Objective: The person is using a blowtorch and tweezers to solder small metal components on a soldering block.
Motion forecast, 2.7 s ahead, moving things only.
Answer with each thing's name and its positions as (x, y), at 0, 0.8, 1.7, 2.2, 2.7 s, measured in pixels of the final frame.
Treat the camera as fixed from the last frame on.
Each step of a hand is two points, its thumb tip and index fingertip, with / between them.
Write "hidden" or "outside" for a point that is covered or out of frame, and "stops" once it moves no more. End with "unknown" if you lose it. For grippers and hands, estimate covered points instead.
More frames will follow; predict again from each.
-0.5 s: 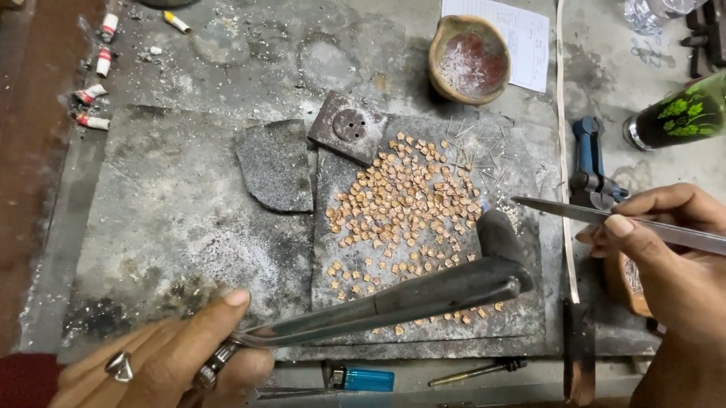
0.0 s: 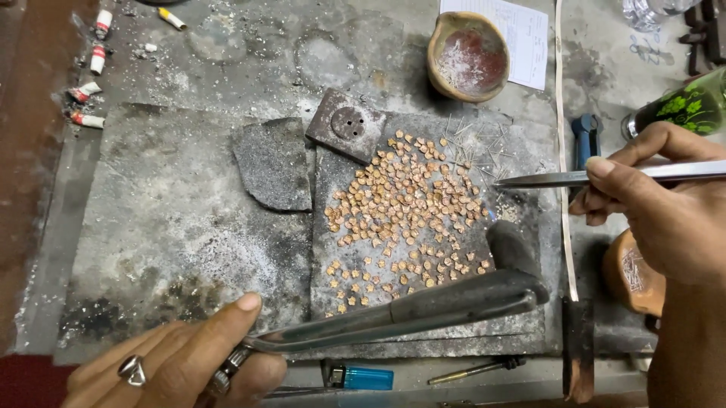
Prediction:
metal blowtorch: (391, 316) (400, 309) (406, 301) stops
long metal tweezers: (618, 176) (637, 274) (590, 320) (583, 322) (581, 323)
left hand: (272, 345)/(244, 297) (302, 345)/(279, 299) (327, 331)/(298, 293) (328, 327)/(302, 298) (331, 327)/(306, 294)
right hand: (593, 165)/(614, 176) (622, 260)/(639, 270) (563, 310)/(597, 310) (560, 306)/(576, 307) (556, 306)/(575, 310)

